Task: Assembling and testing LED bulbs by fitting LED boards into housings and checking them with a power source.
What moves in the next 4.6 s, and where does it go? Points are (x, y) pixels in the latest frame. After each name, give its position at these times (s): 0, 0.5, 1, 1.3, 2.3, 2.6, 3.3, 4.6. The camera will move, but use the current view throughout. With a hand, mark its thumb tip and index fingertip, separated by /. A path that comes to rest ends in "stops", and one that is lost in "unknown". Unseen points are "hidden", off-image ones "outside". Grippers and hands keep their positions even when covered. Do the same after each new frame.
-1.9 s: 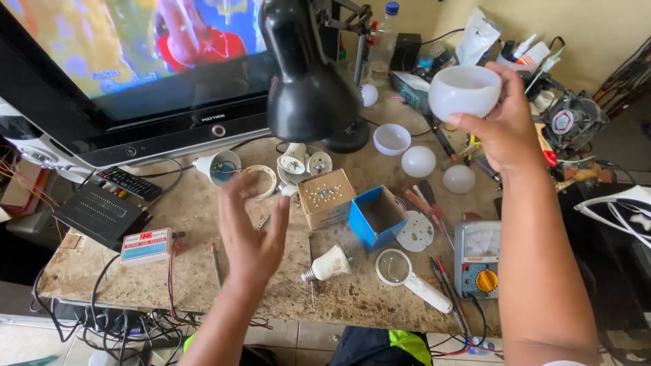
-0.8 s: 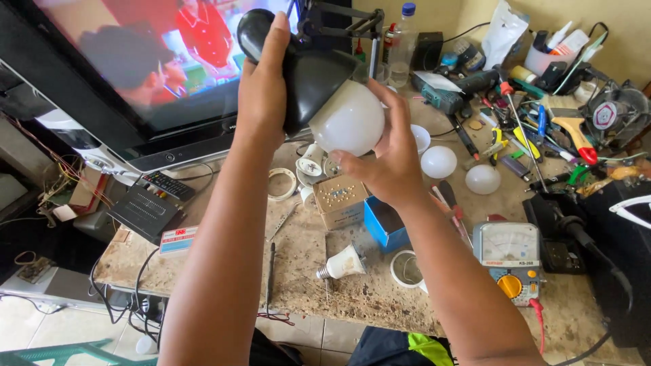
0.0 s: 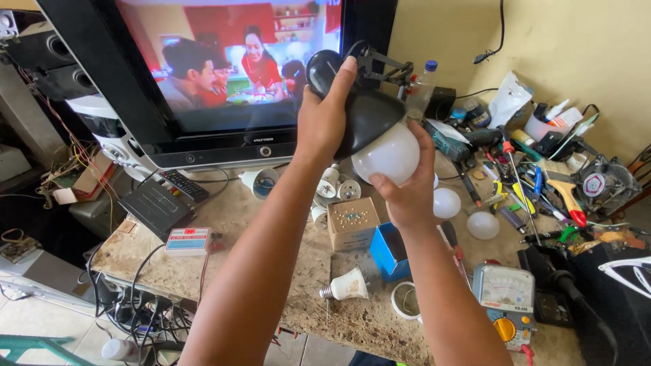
large white bulb dome: (387, 155) (384, 153) (385, 153) (381, 152) (378, 152) (377, 150) (378, 162) (321, 162)
black desk lamp: (360, 110) (356, 109) (359, 110) (359, 109) (352, 96) (349, 96) (347, 105) (332, 114)
left hand: (350, 63)/(342, 84) (344, 65)/(337, 82) (348, 66)/(341, 83) (346, 70)/(338, 87) (382, 178)/(361, 107) (379, 179)/(368, 112) (391, 198)/(364, 125) (342, 148)/(351, 147)
right hand: (376, 175)/(410, 128) (376, 175)/(408, 125) (377, 176)/(407, 125) (372, 175)/(402, 125) (446, 116)/(438, 125) (484, 169)/(478, 175) (478, 170)/(469, 162) (471, 168)/(472, 157)

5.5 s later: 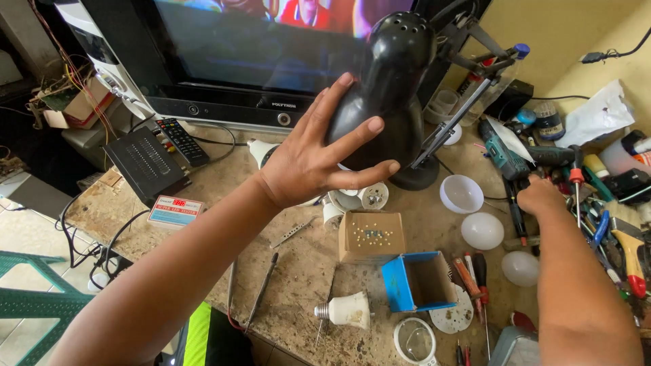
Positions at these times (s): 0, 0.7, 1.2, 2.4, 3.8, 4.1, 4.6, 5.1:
large white bulb dome: hidden hidden hidden (446, 163) (426, 215) stops
black desk lamp: (381, 107) (379, 109) (374, 107) (376, 121) stops
stained white LED bulb housing: (346, 310) (346, 310) (346, 310) (346, 310) (355, 313) (358, 314) (355, 315) (349, 314)
small white bulb dome: (451, 133) (451, 133) (451, 133) (451, 133) (451, 133) (451, 133) (453, 132) (515, 166)
left hand: (371, 142)/(394, 164) (368, 141)/(392, 163) (364, 144)/(394, 164) (374, 242)/(385, 169) (358, 330)/(354, 299) (355, 328)/(355, 298) (358, 314)/(354, 294) (352, 332)/(344, 292)
right hand: (529, 195)/(531, 176) (530, 194)/(528, 176) (530, 194)/(528, 177) (435, 201)/(455, 136) (440, 235)/(424, 191) (472, 195)/(475, 165) (443, 141)/(461, 127) (498, 187)/(527, 147)

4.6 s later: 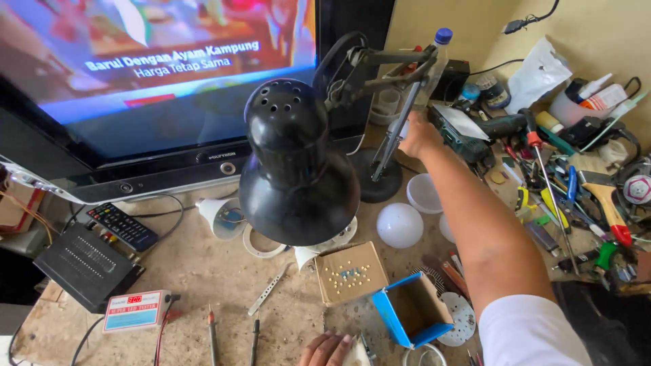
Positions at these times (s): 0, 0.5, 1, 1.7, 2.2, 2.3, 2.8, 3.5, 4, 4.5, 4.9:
stained white LED bulb housing: (356, 353) (345, 365) outside outside outside outside outside outside outside outside outside
small white bulb dome: (403, 129) (462, 173) outside (502, 331) (452, 250) stops
medium white bulb dome: (447, 228) (447, 228) (447, 228) (447, 228) (455, 224) (454, 221) (477, 274) outside outside outside outside
left hand: (357, 354)/(348, 334) outside/(333, 346) outside outside outside/(320, 352) outside/(320, 349) outside/(324, 357) outside outside outside/(351, 356) outside
right hand: (396, 141)/(410, 121) (454, 193)/(470, 147) outside (479, 357)/(506, 298) (445, 252)/(449, 196) (454, 251)/(447, 200) (479, 319)/(478, 237) outside/(364, 361) outside/(354, 365) outside/(367, 360) outside

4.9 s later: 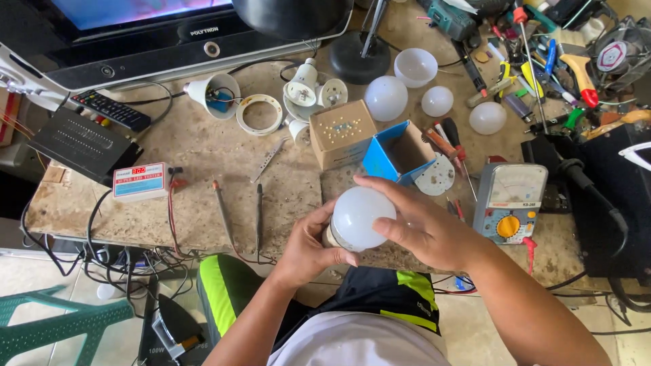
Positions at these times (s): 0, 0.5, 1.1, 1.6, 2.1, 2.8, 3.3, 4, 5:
stained white LED bulb housing: (334, 236) (332, 237) (329, 219) (319, 216) (323, 218) (337, 234) (330, 242) (324, 240) (306, 229)
medium white bulb dome: (363, 217) (360, 224) (495, 114) (497, 144) stops
frosted greyish bulb dome: (487, 118) (487, 118) (487, 118) (487, 118) (497, 106) (374, 226) (363, 234) (348, 226) (301, 197)
left hand: (361, 266)/(347, 196) (360, 259)/(345, 197) (337, 235)/(328, 193) (325, 232)/(315, 190) (326, 237)/(320, 196) (364, 261)/(349, 204) (358, 265)/(345, 211) (348, 255)/(340, 211) (285, 215)/(311, 194)
right hand: (380, 219)/(357, 178) (367, 238)/(351, 191) (484, 145)/(506, 78) (481, 154)/(505, 119) (485, 116)/(503, 98) (377, 256)/(374, 205) (368, 261)/(362, 211) (372, 233)/(352, 191) (356, 248)/(355, 241)

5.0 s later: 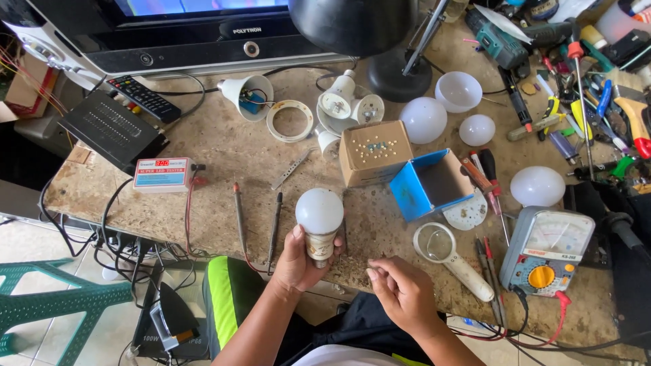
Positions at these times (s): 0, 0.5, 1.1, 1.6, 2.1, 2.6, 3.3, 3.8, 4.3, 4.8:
stained white LED bulb housing: (320, 245) (316, 239) (317, 238) (316, 241) (319, 240) (318, 237) (318, 234) (309, 232) (317, 225) (328, 193)
frosted greyish bulb dome: (319, 210) (313, 204) (313, 201) (312, 205) (315, 208) (317, 204) (316, 197) (306, 196) (311, 189) (320, 159)
left hand: (301, 228)/(330, 207) (297, 219)/(323, 200) (296, 216)/(326, 201) (299, 223)/(323, 201) (299, 220)/(318, 200) (302, 220)/(335, 207) (299, 213)/(326, 192) (285, 210)/(321, 198) (297, 206)/(323, 194) (313, 171)/(333, 169)
right hand: (372, 274)/(371, 266) (367, 274)/(369, 271) (366, 275)/(368, 272) (560, 76)/(547, 76) (537, 80)/(531, 57) (531, 75)/(523, 65) (454, 210)/(482, 142) (406, 259)/(429, 239) (409, 259)/(409, 249) (395, 220)/(404, 200)

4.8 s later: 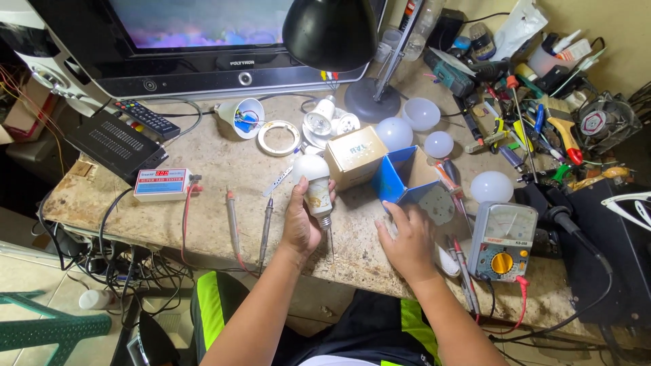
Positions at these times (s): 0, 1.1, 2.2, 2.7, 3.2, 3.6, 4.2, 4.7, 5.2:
stained white LED bulb housing: (318, 197) (342, 226) (342, 219) (342, 218) (343, 216) (341, 216) (324, 217) (315, 211) (312, 210)
frosted greyish bulb dome: (310, 168) (388, 201) (374, 209) stops
brown cardboard box with LED chips: (355, 158) (355, 158) (355, 158) (355, 158) (355, 158) (355, 158) (355, 158) (349, 157) (376, 146)
open blue box: (407, 175) (407, 175) (407, 175) (407, 175) (407, 175) (407, 175) (407, 175) (417, 151) (443, 146)
left hand: (305, 176)/(322, 177) (358, 218)/(342, 205) (324, 213)/(318, 196) (328, 218)/(315, 198) (330, 220)/(314, 197) (333, 221)/(318, 199) (318, 221)/(310, 202) (308, 217)/(304, 201) (299, 217)/(303, 199)
right hand: (378, 224)/(385, 205) (384, 207)/(399, 184) (345, 240)/(355, 221) (354, 233)/(356, 214) (356, 234)/(354, 215) (352, 235)/(355, 214) (353, 245)/(351, 228) (340, 181)/(364, 126) (391, 173)/(383, 134)

